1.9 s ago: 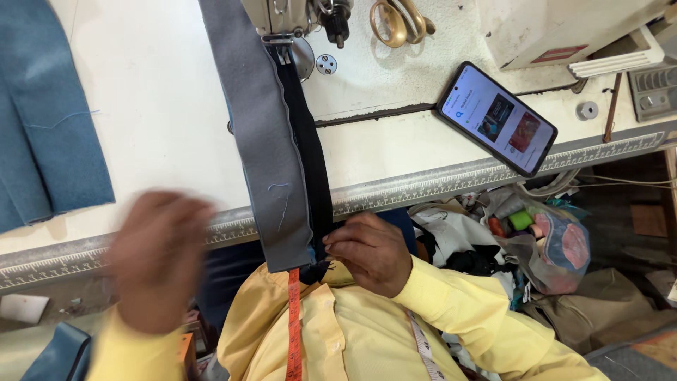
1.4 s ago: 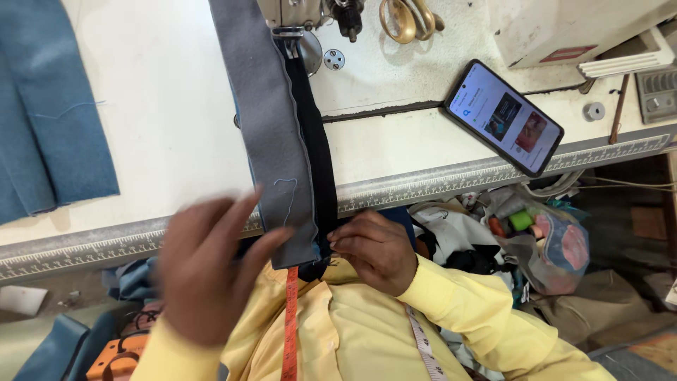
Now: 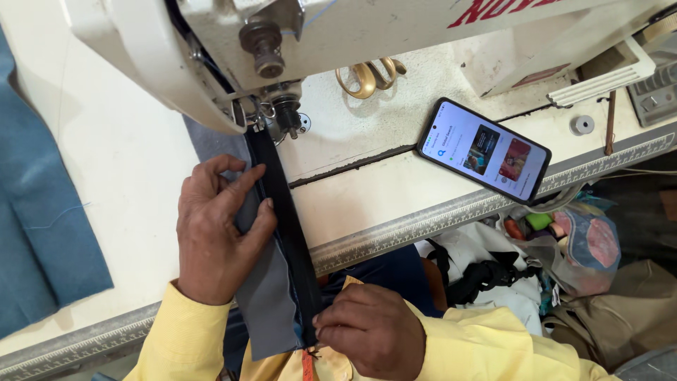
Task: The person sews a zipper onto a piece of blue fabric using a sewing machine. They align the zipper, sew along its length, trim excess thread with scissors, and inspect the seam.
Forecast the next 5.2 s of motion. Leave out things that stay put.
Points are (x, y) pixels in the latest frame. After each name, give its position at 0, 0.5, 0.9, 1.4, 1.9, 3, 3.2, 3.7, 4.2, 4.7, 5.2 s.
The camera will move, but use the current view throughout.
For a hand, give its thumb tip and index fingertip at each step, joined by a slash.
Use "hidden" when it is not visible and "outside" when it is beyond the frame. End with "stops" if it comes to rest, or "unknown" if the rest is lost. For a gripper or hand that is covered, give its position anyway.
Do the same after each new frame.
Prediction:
blue-grey fabric strip with black zipper: (254, 185) (250, 184) (247, 183) (224, 132) (219, 127) (197, 91) (187, 78) (176, 50) (170, 30) (161, 15) (191, 71)
left hand: (267, 207)/(259, 169) (264, 193)/(262, 164) (278, 203)/(264, 167) (278, 198)/(257, 157) (278, 204)/(253, 154) (266, 178)/(234, 118) (263, 168)/(229, 111) (254, 147)/(234, 89) (242, 130)/(225, 62) (237, 116)/(215, 47) (228, 90)/(206, 27)
right hand: (329, 345)/(325, 335) (332, 332)/(324, 327) (330, 324)/(322, 317) (329, 316)/(323, 311) (326, 315)/(324, 308) (331, 289)/(319, 288) (323, 281)/(317, 281) (318, 263)/(310, 261) (315, 246)/(303, 241) (306, 229)/(294, 226) (297, 211)/(285, 206)

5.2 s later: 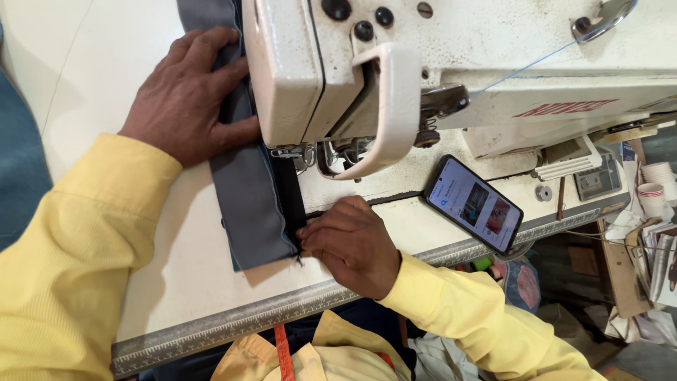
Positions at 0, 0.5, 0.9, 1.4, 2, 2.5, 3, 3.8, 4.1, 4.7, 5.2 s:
blue-grey fabric strip with black zipper: (235, 101) (233, 86) (231, 70) (235, 113) (230, 119) (229, 119) (228, 120) (227, 120) (226, 117) (223, 124) (223, 137)
left hand: (261, 123)/(251, 59) (260, 101)/(255, 34) (265, 81)/(257, 22) unknown
right hand: (316, 253)/(308, 247) (314, 239)/(306, 236) (308, 224)/(302, 222) (306, 214)/(300, 211) (315, 219)/(299, 217) (322, 217)/(301, 209) (325, 225)/(309, 213) (322, 228)/(309, 216) (324, 223)/(316, 215) (312, 229)/(297, 216) (320, 231)/(297, 219)

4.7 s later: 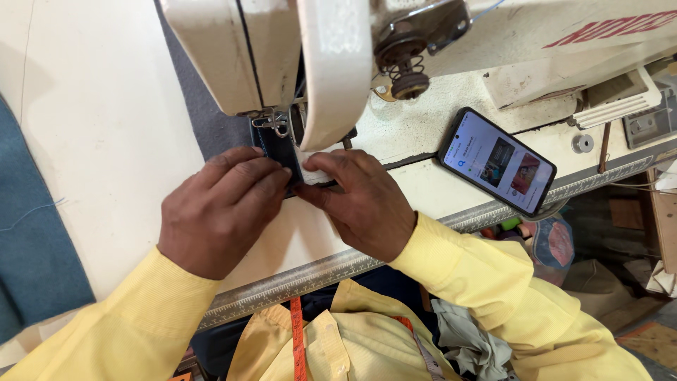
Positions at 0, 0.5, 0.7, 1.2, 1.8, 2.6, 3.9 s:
blue-grey fabric strip with black zipper: (201, 90) (205, 105) (206, 106) (203, 85) (200, 73) (196, 48) outside
left hand: (277, 188)/(280, 173) (275, 198)/(286, 175) (272, 198)/(287, 175) (279, 191)/(287, 179) (280, 191)/(282, 177) (271, 191)/(278, 178) (246, 144)/(265, 119)
right hand: (315, 199)/(296, 186) (324, 201)/(297, 189) (324, 200)/(296, 188) (331, 192)/(309, 173) (322, 200)/(299, 180) (317, 192)/(295, 174) (318, 165)/(292, 127)

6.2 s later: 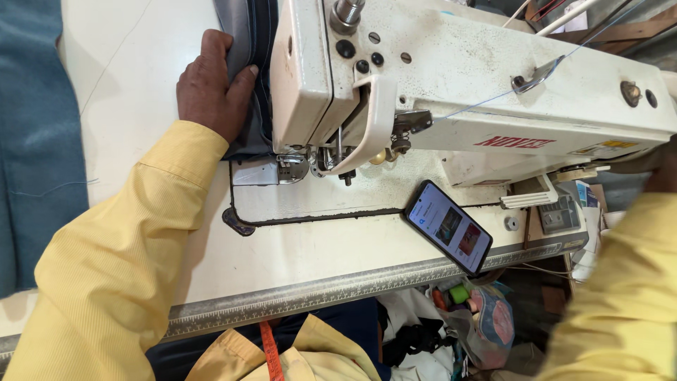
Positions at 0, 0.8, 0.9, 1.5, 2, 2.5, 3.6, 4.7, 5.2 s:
blue-grey fabric strip with black zipper: (249, 53) (130, 96) (100, 122) (66, 111) (59, 103) (187, 183) (212, 195) stops
brass-handled scissors: (379, 157) (379, 157) (379, 157) (343, 279) (261, 266) (361, 330) (322, 353) (304, 348) (300, 350)
left hand: (257, 60)/(232, 35) (145, 113)/(108, 70) (144, 150)/(106, 116) (128, 174)/(94, 155) (120, 176)/(85, 159) (195, 237)/(180, 195) (224, 253)/(216, 210) (226, 252)/(216, 211) (224, 252)/(211, 208)
right hand: outside (451, 206)/(453, 192) (392, 175)/(392, 160) (367, 308)/(358, 345) (289, 287)/(281, 332) outside outside/(382, 367) outside/(369, 352) outside/(368, 352)

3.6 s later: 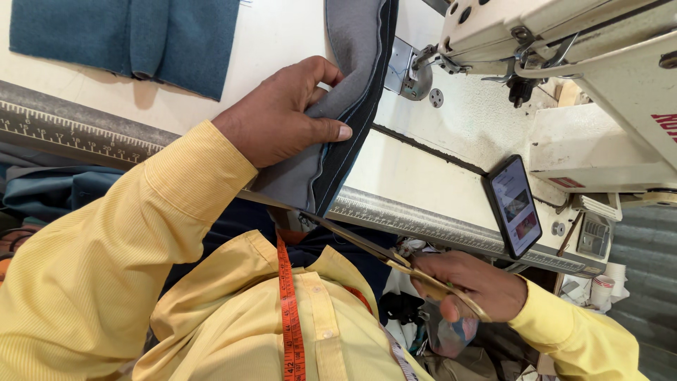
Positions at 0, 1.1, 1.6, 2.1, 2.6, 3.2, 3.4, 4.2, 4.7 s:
blue-grey fabric strip with black zipper: (358, 69) (359, 67) (360, 68) (358, 65) (357, 24) (316, 108) (312, 111) (316, 160) (432, 141)
brass-handled scissors: (394, 259) (381, 248) (377, 248) (378, 255) (464, 216) (487, 98) (487, 114) stops
left hand: (346, 131)/(346, 89) (346, 132)/(346, 89) (345, 130)/(341, 85) (345, 131)/(341, 86) (343, 118)/(325, 82) (262, 250)/(252, 214) (265, 287)/(260, 255) (320, 70)/outside (364, 197)/(389, 173)
right hand: (457, 314)/(428, 295) (434, 304)/(421, 278) (421, 302)/(422, 277) (403, 305)/(422, 288) (469, 256)/(466, 269) (464, 124)/(481, 113) (444, 156)/(453, 136) (353, 279)/(340, 252) (416, 234)/(426, 163)

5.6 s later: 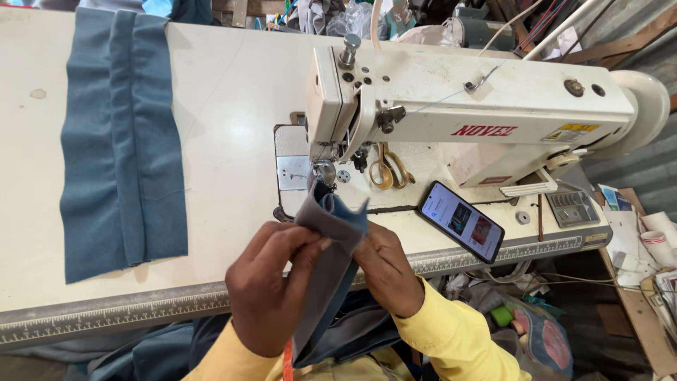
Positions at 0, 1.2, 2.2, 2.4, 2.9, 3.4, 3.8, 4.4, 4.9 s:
blue-grey fabric strip with black zipper: (328, 265) (317, 291) (310, 300) (310, 303) (311, 305) (310, 306) (321, 264) (323, 236) (322, 239)
left hand: (320, 249)/(306, 238) (282, 282)/(272, 266) (295, 272)/(288, 259) (303, 270)/(295, 259) (305, 261)/(306, 244) (306, 262)/(307, 252) (314, 203)/(310, 194) (317, 190)/(312, 177) (319, 202)/(317, 180)
right hand: (354, 235)/(325, 231) (364, 247)/(347, 242) (324, 265)/(319, 265) (323, 266)/(316, 263) (321, 265)/(313, 257) (318, 275)/(312, 261) (330, 210)/(328, 198) (331, 194)/(331, 175) (330, 191)/(331, 176)

